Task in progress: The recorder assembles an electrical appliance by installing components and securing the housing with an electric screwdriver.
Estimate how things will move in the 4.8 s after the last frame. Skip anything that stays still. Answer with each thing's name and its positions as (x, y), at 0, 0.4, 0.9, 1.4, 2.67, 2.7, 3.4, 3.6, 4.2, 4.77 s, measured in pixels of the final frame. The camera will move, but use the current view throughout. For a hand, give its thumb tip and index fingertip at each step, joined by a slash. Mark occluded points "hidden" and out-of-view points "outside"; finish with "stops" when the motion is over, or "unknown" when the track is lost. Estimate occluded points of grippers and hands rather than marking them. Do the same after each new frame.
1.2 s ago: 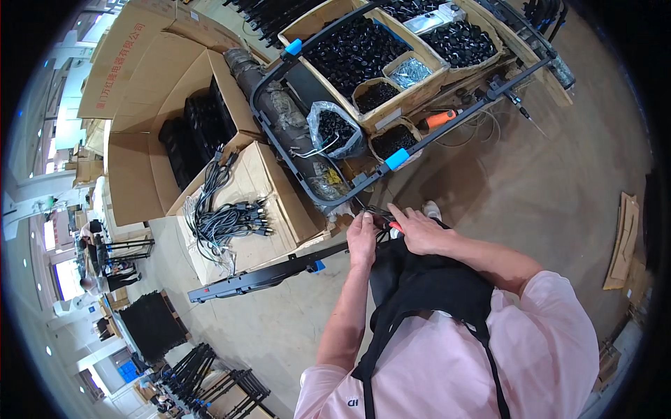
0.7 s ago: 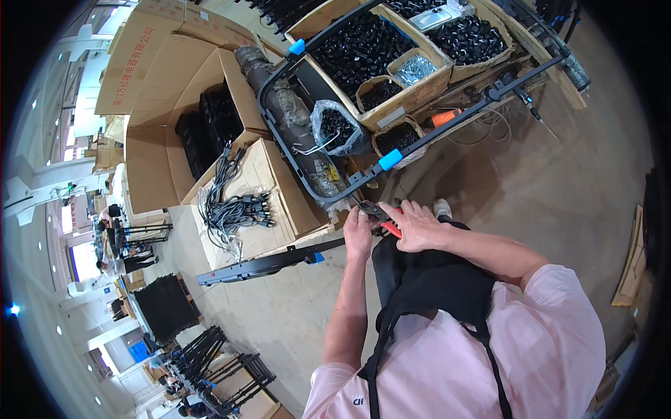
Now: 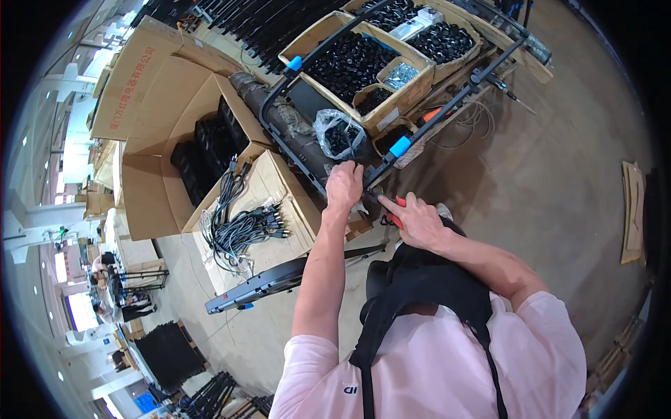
red-handled pliers: (392, 209) (390, 206) (392, 210) (411, 203) (383, 178) stops
black vented plastic housing cover: (189, 171) (189, 171) (189, 171) (189, 171) (190, 174) (190, 174) (202, 145) (188, 139) (315, 140) (314, 144)
black cable: (373, 204) (372, 208) (376, 213) (381, 216) hidden hidden hidden hidden hidden hidden
left hand: (360, 166)/(353, 174) (356, 163)/(352, 173) (353, 160)/(351, 170) (354, 162)/(352, 173) (210, 181)/(207, 186) (208, 181)/(203, 186) (209, 155)/(205, 159) (185, 149)/(182, 154) (325, 176)/(307, 179) (327, 181)/(308, 183)
right hand: (402, 224)/(384, 199) (392, 221)/(380, 200) (399, 228)/(384, 193) (424, 217)/(421, 207) (459, 185)/(456, 174) (462, 182)/(459, 172) (430, 153)/(433, 145) (380, 108)/(379, 101) (342, 151)/(339, 140) (345, 146)/(342, 137)

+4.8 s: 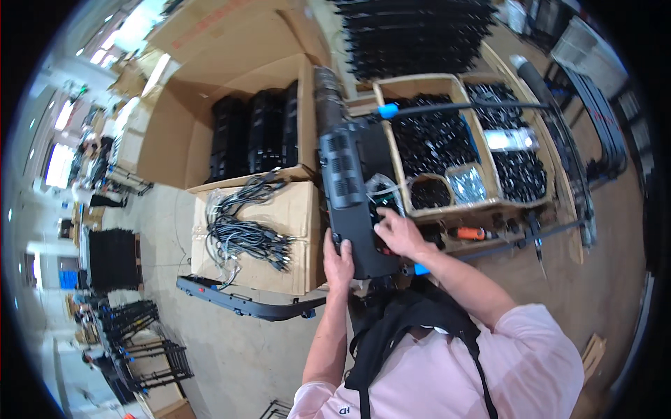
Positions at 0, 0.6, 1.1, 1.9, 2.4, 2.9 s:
black vented plastic housing cover: (353, 199) (339, 186) stops
orange electric screwdriver: (473, 234) (473, 234) (473, 234) (488, 243) (508, 284) (530, 290)
left hand: (344, 243)/(327, 231) (424, 246)/(431, 238) (418, 252)/(425, 245) (432, 235)/(430, 243) (433, 235)/(432, 240) (441, 220)/(442, 225)
right hand: (380, 226)/(382, 212) (465, 287)/(459, 289) (457, 245)/(453, 248) (479, 243)/(476, 238) (493, 283)/(498, 271) (509, 285)/(525, 268)

